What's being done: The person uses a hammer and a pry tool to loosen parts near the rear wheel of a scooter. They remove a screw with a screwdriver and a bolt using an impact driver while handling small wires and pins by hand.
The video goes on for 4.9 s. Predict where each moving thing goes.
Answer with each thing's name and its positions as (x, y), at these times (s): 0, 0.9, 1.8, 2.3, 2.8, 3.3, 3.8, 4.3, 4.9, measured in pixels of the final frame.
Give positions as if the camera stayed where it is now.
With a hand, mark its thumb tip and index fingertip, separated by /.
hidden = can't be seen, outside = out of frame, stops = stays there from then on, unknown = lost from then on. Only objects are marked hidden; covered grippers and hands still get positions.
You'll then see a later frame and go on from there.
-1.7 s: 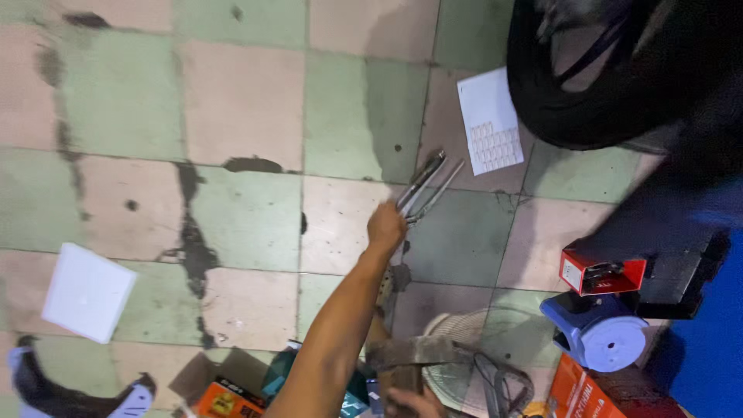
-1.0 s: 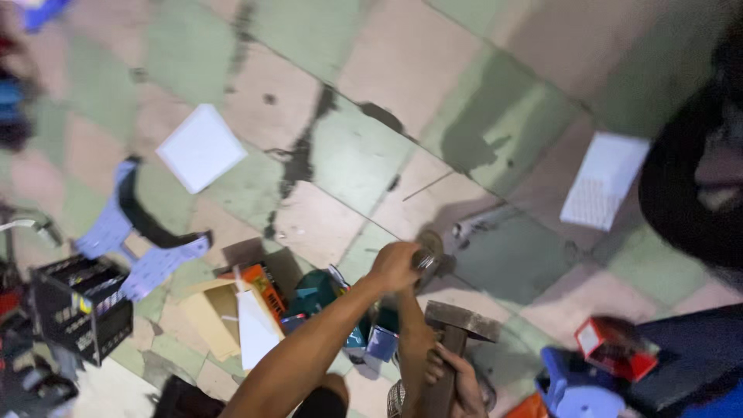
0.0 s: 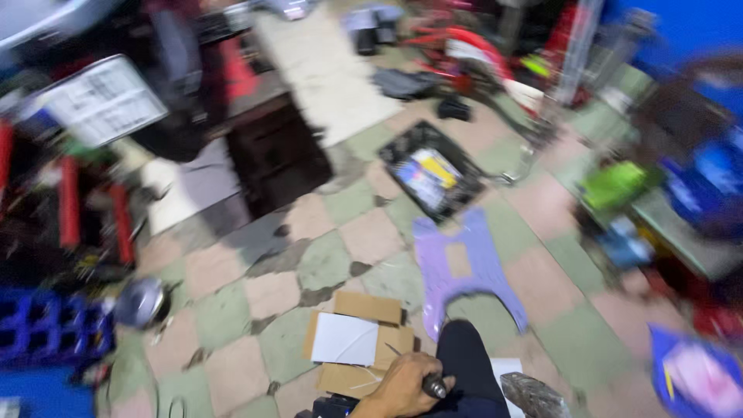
heavy wooden-handled hammer: (534, 397) (396, 157) (380, 126) (351, 153) (335, 177) (318, 184) (313, 189) (259, 189) (299, 187)
long metal-capped screwdriver: (425, 379) (269, 124) (234, 101) (209, 123) (200, 142) (201, 134) (194, 135) (195, 135) (214, 138)
left hand: (448, 385)/(428, 383) (294, 112)/(285, 120) (254, 89)/(245, 96) (233, 113)/(220, 118) (227, 137)/(211, 144) (224, 121)/(211, 137) (217, 122)/(203, 138) (218, 124)/(206, 139) (237, 123)/(223, 139)
right hand: (497, 391)/(507, 376) (399, 175)/(398, 175) (385, 145)/(380, 140) (347, 170)/(350, 160) (324, 197)/(331, 182) (308, 199)/(310, 177) (305, 204)/(305, 185) (257, 194)/(252, 187) (286, 194)/(292, 187)

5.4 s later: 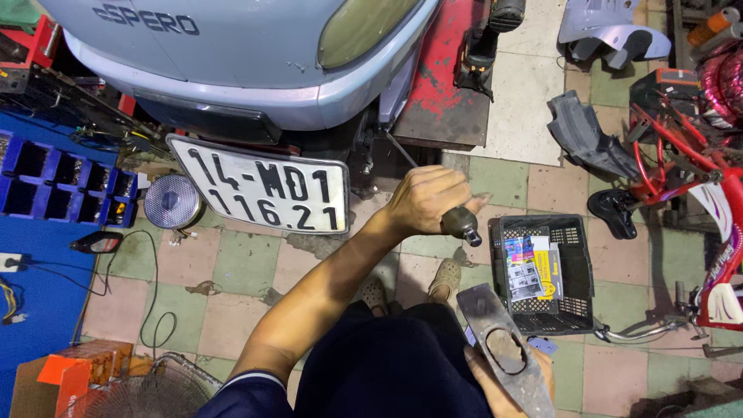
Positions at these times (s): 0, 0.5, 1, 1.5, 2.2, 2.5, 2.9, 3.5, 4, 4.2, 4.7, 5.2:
heavy wooden-handled hammer: (505, 351) (572, 239) (611, 195) (644, 136) (547, 250) (567, 287) (552, 312) (447, 368) (418, 372) (409, 380) (400, 370) (389, 347)
long metal-capped screwdriver: (439, 197) (460, 156) (458, 150) (459, 87) (438, 212) (436, 223) (425, 225) (389, 236) (384, 235) stops
left hand: (485, 201)/(456, 203) (492, 126)/(462, 144) (485, 111)/(459, 133) (481, 61)/(461, 85) (474, 213)/(457, 210) (481, 225)/(456, 224) (465, 230)/(431, 235) (398, 230)/(396, 210) (392, 225)/(388, 210) (392, 226)/(391, 208) (390, 224)/(387, 214) (393, 222)/(388, 220)
right hand: (471, 355)/(482, 338) (542, 237)/(555, 209) (572, 201)/(583, 172) (580, 131)/(597, 104) (526, 248)/(534, 237) (543, 288)/(539, 280) (523, 313)/(528, 313) (439, 366)/(449, 358) (415, 368)/(421, 349) (405, 373)/(418, 355) (397, 376)/(410, 345) (410, 362)/(410, 333)

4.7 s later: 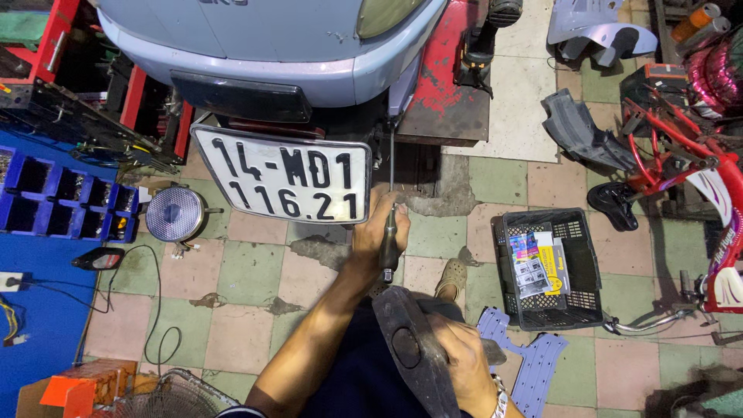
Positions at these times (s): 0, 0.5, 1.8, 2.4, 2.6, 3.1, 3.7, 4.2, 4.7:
heavy wooden-handled hammer: (416, 348) (401, 332) (551, 210) (564, 146) (560, 143) (554, 144) (555, 157) (438, 122) (447, 94)
long metal-capped screwdriver: (390, 219) (388, 216) (450, 202) (482, 169) (486, 168) (510, 140) (521, 156) (517, 210) (428, 116)
left hand: (397, 206)/(394, 196) (399, 205)/(394, 203) (454, 198)/(448, 182) (485, 155)/(474, 149) (487, 151)/(475, 146) (506, 128)/(494, 124) (521, 139)/(513, 142) (505, 199)/(493, 202) (422, 124)/(404, 109)
right hand: (413, 355)/(423, 323) (424, 345)/(422, 315) (532, 235)/(533, 223) (559, 174)/(549, 167) (557, 170)/(548, 163) (557, 171)/(551, 165) (528, 156)/(520, 147) (419, 116)/(409, 91) (459, 123)/(459, 112)

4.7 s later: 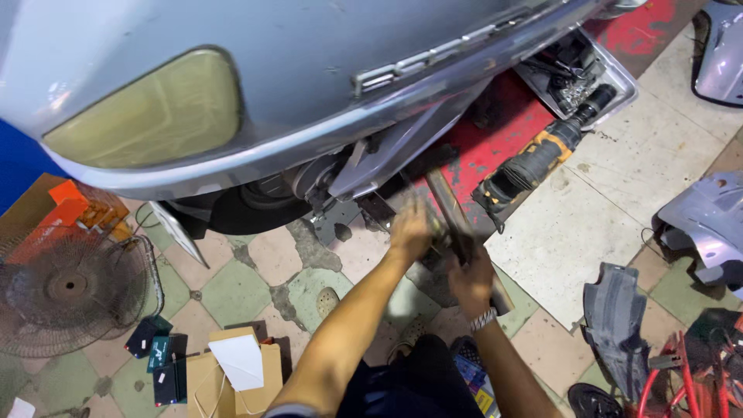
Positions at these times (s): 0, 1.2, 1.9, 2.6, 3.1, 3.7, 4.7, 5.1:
heavy wooden-handled hammer: (456, 221) (481, 218) stops
long metal-capped screwdriver: (430, 223) (451, 191) stops
thin metal hex key: hidden hidden hidden hidden hidden (99, 167) (77, 283) (104, 269)
left hand: (421, 225)/(416, 200) (339, 273)/(337, 265) (219, 229)/(223, 236) (159, 180)/(172, 183) (175, 191)/(183, 193) (131, 204)/(143, 208) (67, 295)/(82, 285) (81, 289)/(95, 280)
right hand: (445, 254)/(458, 244) (379, 237)/(391, 200) (194, 228)/(201, 223) (155, 12)/(159, 5) outside (104, 150)/(113, 152) (90, 256)/(95, 262) (120, 249)/(123, 254)

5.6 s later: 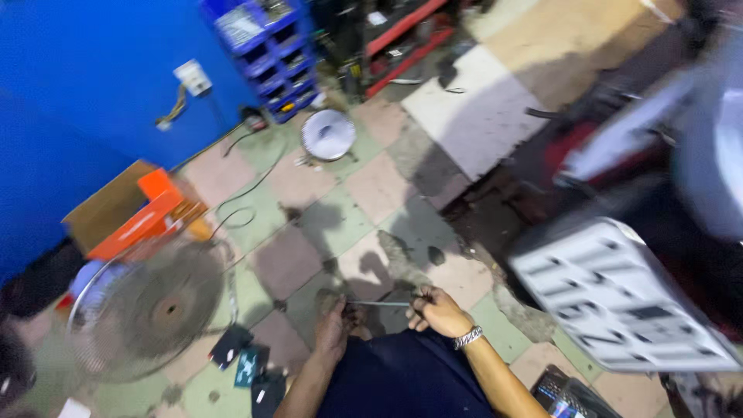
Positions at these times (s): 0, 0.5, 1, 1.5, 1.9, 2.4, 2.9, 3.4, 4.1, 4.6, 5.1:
thin metal hex key: (381, 304) (577, 344) (688, 312) (679, 287) (679, 295) (647, 283) (573, 288) (649, 310) (624, 283) (625, 283) (619, 281)
left hand: (344, 298)/(351, 302) (566, 326)/(562, 326) (698, 319)/(693, 323) (685, 287)/(685, 298) (694, 292)/(692, 308) (646, 282)/(641, 288) (550, 308)/(549, 300) (613, 354)/(611, 350) (617, 291)/(624, 291) (618, 288)/(626, 290) (600, 289)/(607, 282)
right hand: (415, 302)/(411, 304) (594, 370)/(586, 368) (696, 337)/(672, 334) (695, 310)/(683, 323) (686, 310)/(670, 321) (645, 306)/(632, 297) (595, 278)/(589, 276) (646, 319)/(632, 314) (626, 295)/(612, 302) (630, 298)/(613, 304) (613, 289)/(601, 283)

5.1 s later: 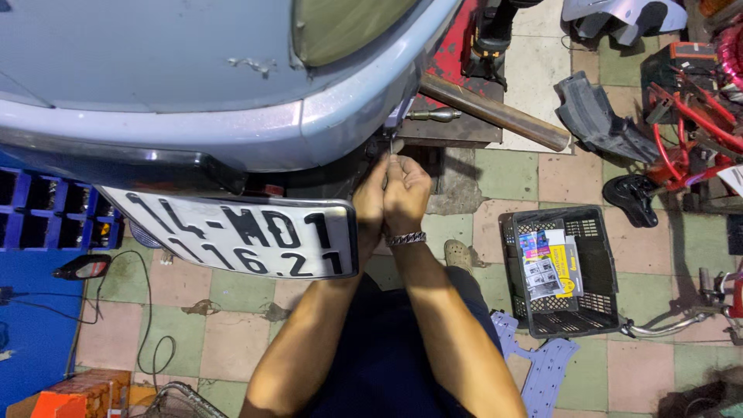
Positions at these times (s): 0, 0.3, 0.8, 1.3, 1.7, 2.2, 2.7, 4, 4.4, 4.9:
thin metal hex key: (391, 149) (387, 150) (395, 146) (384, 126) (389, 117) (384, 124) (392, 116) (390, 113) (392, 123) (395, 128)
left hand: (382, 172)/(389, 156) (386, 168)/(400, 164) (396, 161)/(401, 146) (396, 131)/(392, 126) (409, 117)/(406, 119) (391, 129)/(398, 127) (393, 118)/(398, 108) (391, 123)/(395, 109) (395, 129)/(395, 128) (404, 139)/(397, 133)
right hand: (393, 159)/(384, 163) (395, 163)/(382, 167) (403, 160)/(398, 163) (395, 136)/(393, 146) (393, 134)/(381, 136) (395, 137)/(397, 155) (406, 120)/(404, 129) (399, 115)/(399, 126) (401, 130)/(389, 144) (391, 143)/(380, 145)

